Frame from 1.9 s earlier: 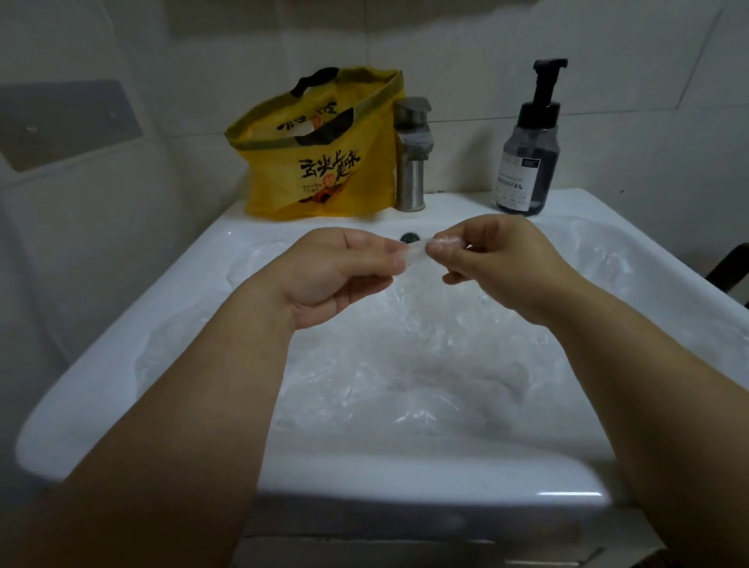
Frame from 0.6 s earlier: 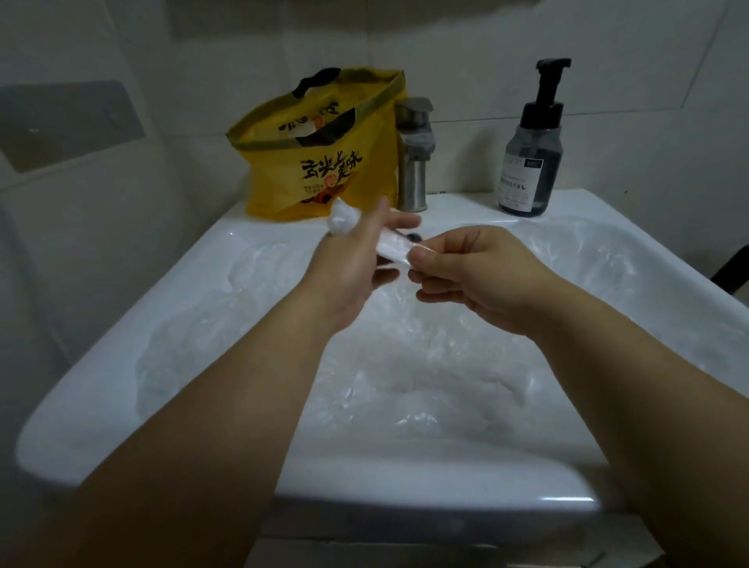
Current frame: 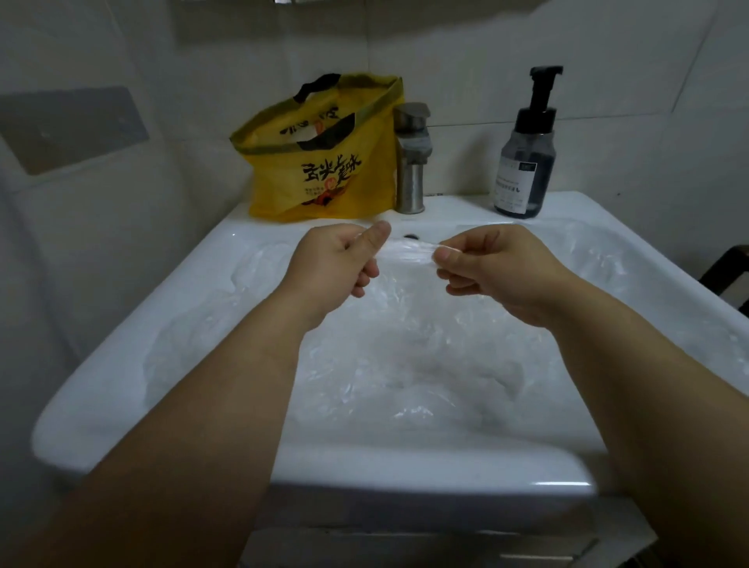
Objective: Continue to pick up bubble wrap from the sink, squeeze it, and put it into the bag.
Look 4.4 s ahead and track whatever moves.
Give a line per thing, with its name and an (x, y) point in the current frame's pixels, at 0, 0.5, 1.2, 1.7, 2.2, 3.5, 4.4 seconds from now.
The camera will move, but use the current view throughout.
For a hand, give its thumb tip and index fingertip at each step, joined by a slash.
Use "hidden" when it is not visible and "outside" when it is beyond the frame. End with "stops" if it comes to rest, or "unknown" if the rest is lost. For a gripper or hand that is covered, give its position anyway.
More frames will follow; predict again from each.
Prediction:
clear plastic wrap piece: (404, 251) (345, 81) (322, 120) (311, 139) stops
clear plastic wrap piece: hidden hidden hidden hidden (456, 217) (453, 224) (413, 244)
left hand: (383, 215)/(377, 260) (304, 63)/(312, 77) (327, 79)/(326, 98) (436, 239)/(436, 230) (440, 231)/(432, 226) (435, 221)/(433, 228) (371, 194)/(386, 193)
right hand: (431, 250)/(428, 254) (406, 83)/(400, 101) (402, 75)/(399, 95) (467, 246)/(489, 208) (461, 226)/(455, 223) (502, 185)/(490, 191) (435, 243)/(435, 253)

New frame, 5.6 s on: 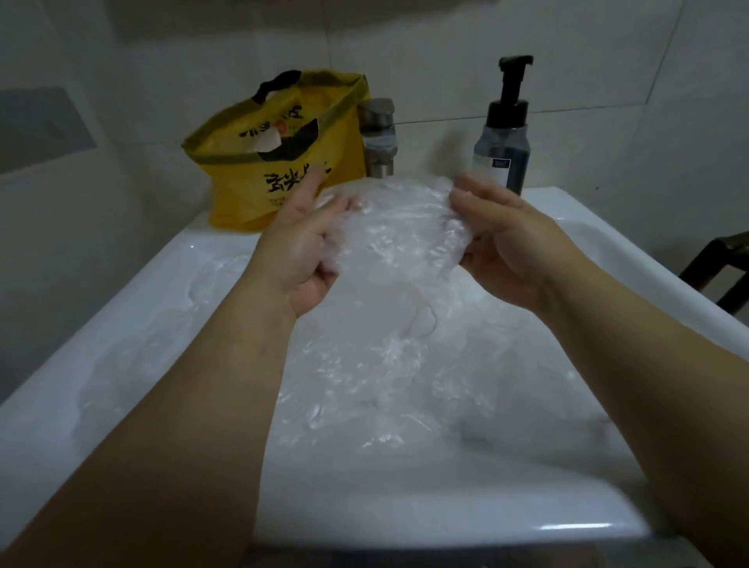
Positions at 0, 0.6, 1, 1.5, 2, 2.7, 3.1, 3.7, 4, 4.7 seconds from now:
clear plastic wrap piece: (396, 228) (398, 255) (406, 274) (385, 240) (389, 260) (409, 253) (397, 255) (407, 244) (408, 235) (422, 243)
left hand: (348, 197)/(326, 166) (346, 261)/(365, 220) (416, 245)/(390, 239) (383, 237)/(378, 218) (366, 220)/(345, 208) (341, 244)/(356, 227) (340, 234)/(342, 209) (349, 219)/(348, 221) (335, 210)/(328, 214) (408, 299)/(395, 273)
right hand: (446, 196)/(439, 184) (447, 203)/(447, 188) (412, 244)/(413, 210) (388, 286)/(388, 255) (421, 270)/(409, 240) (459, 217)/(453, 194) (438, 250)/(424, 227) (453, 224)/(448, 224) (464, 204)/(455, 201) (455, 174)/(462, 180)

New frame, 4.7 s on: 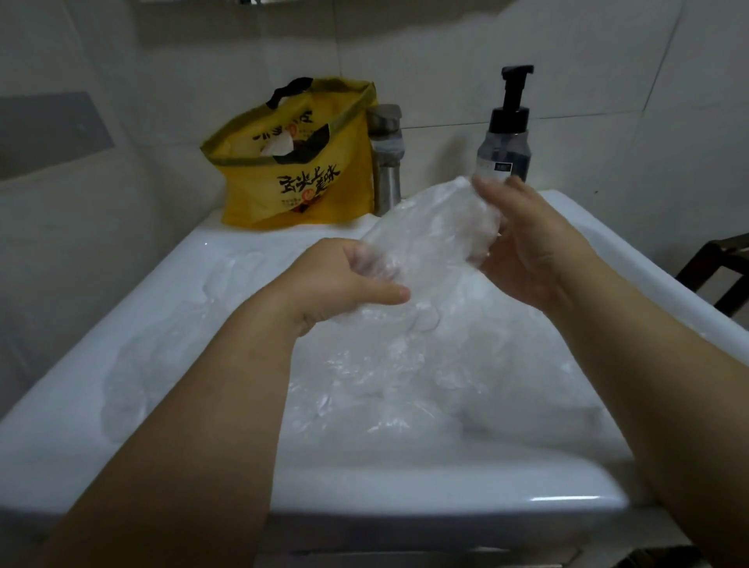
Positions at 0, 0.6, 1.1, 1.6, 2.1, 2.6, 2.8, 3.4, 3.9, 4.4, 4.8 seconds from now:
clear plastic wrap piece: (427, 240) (448, 189) (468, 230) (437, 268) (376, 258) (397, 245) (406, 242) (405, 283) (411, 238) (419, 247) (414, 251)
left hand: (414, 292)/(401, 269) (425, 258)/(422, 250) (439, 309)/(434, 309) (447, 291)/(443, 292) (366, 247)/(373, 250) (385, 270)/(404, 234) (396, 270)/(417, 230) (410, 249)/(415, 253) (388, 236)/(400, 228) (391, 257)/(407, 237) (375, 241)/(395, 239)
right hand: (460, 175)/(465, 182) (452, 174)/(415, 188) (472, 171)/(450, 186) (437, 201)/(412, 217) (409, 283)/(378, 208) (393, 233)/(399, 253) (404, 225)/(419, 235) (398, 264)/(414, 235) (423, 236)/(403, 224) (441, 245)/(446, 229) (442, 203)/(432, 230)

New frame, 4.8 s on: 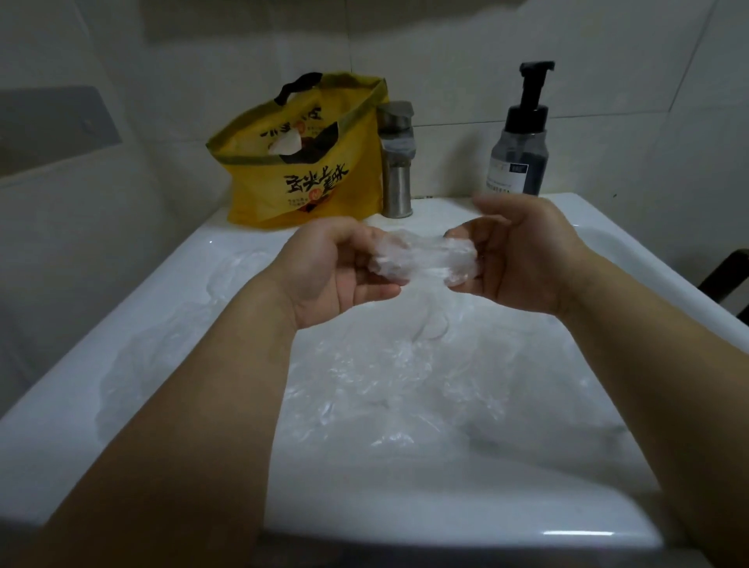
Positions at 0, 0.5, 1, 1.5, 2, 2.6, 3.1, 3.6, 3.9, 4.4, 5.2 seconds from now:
clear plastic wrap piece: (424, 258) (408, 239) (386, 226) (401, 230) (415, 221) (411, 229) (409, 229) (413, 233) (414, 240) (412, 235) (373, 226)
left hand: (382, 245)/(404, 244) (400, 248)/(397, 222) (408, 208)/(440, 222) (391, 210)/(391, 207) (383, 212)/(385, 184) (409, 233)/(407, 205) (402, 232)/(396, 225) (394, 229)/(398, 232) (394, 241)/(402, 228) (393, 214)/(402, 220) (449, 224)/(457, 249)
right hand: (454, 207)/(443, 237) (425, 262)/(415, 257) (400, 250)/(391, 248) (418, 236)/(411, 233) (447, 221)/(454, 212) (428, 237)/(434, 196) (428, 226)/(429, 239) (436, 237)/(431, 241) (442, 242)/(431, 237) (436, 227)/(434, 241) (401, 260)/(385, 264)

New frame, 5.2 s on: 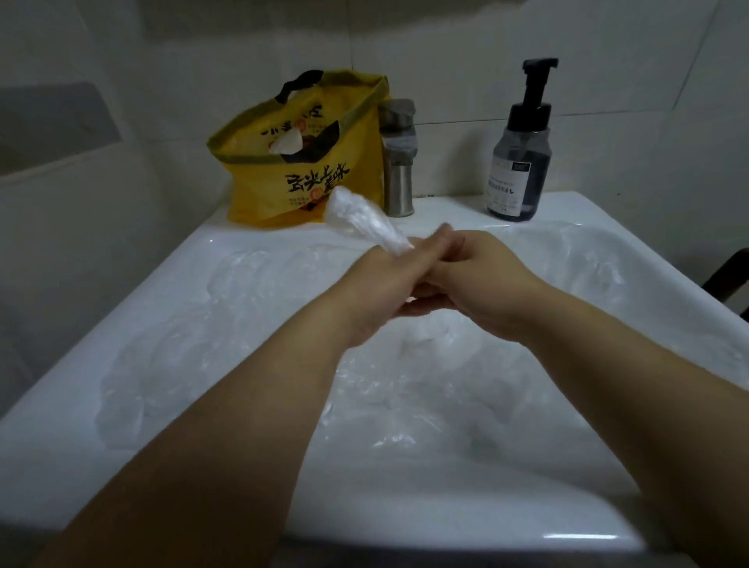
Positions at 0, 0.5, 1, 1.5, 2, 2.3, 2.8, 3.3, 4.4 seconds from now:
clear plastic wrap piece: (374, 225) (381, 244) (400, 240) (283, 80) (320, 129) (314, 132) (326, 152) (329, 140) (329, 140)
left hand: (451, 223)/(459, 249) (381, 196)/(378, 228) (366, 222)/(371, 220) (244, 68)/(248, 53) (306, 110)/(311, 109) (294, 96)/(295, 97) (311, 122)/(318, 131) (401, 273)/(391, 246) (381, 233)/(395, 230)
right hand: (402, 260)/(387, 264) (406, 267)/(404, 282) (430, 248)/(429, 259) (375, 109)/(370, 129) (367, 90)/(363, 103) (364, 102)/(359, 112) (384, 97)/(376, 109) (426, 247)/(418, 249) (424, 209)/(418, 247)

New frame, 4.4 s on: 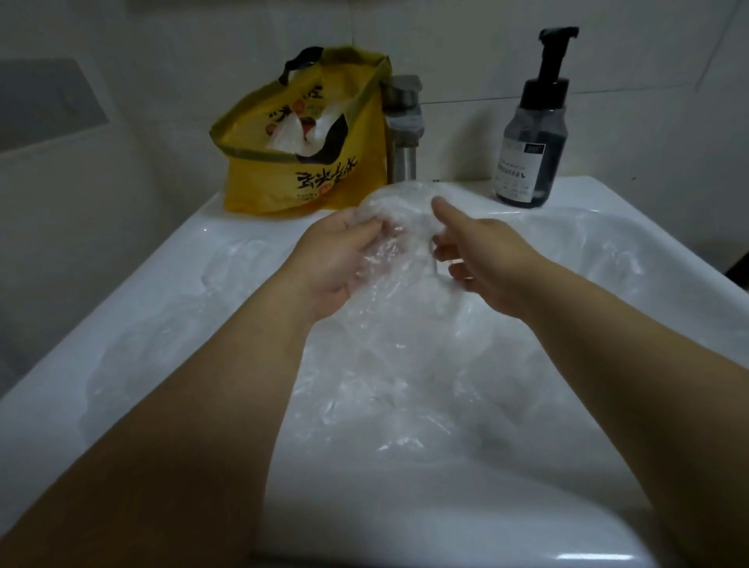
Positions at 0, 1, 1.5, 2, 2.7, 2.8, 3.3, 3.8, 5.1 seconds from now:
clear plastic wrap piece: (404, 246) (392, 237) (415, 192) (422, 211) (400, 256) (403, 259) (413, 207) (428, 239) (426, 180)
left hand: (385, 221)/(399, 217) (344, 175)/(363, 185) (362, 199)/(362, 185) (347, 209)/(363, 184) (354, 234)/(338, 222) (352, 229)/(331, 223) (337, 191)/(324, 188) (427, 302)/(407, 272) (420, 241)/(421, 233)
right hand: (432, 194)/(423, 236) (420, 223)/(410, 202) (479, 181)/(499, 162) (484, 182)/(497, 178) (443, 265)/(437, 234) (439, 250)/(439, 250) (485, 161)/(477, 162) (438, 180)/(445, 176) (437, 156)/(393, 202)

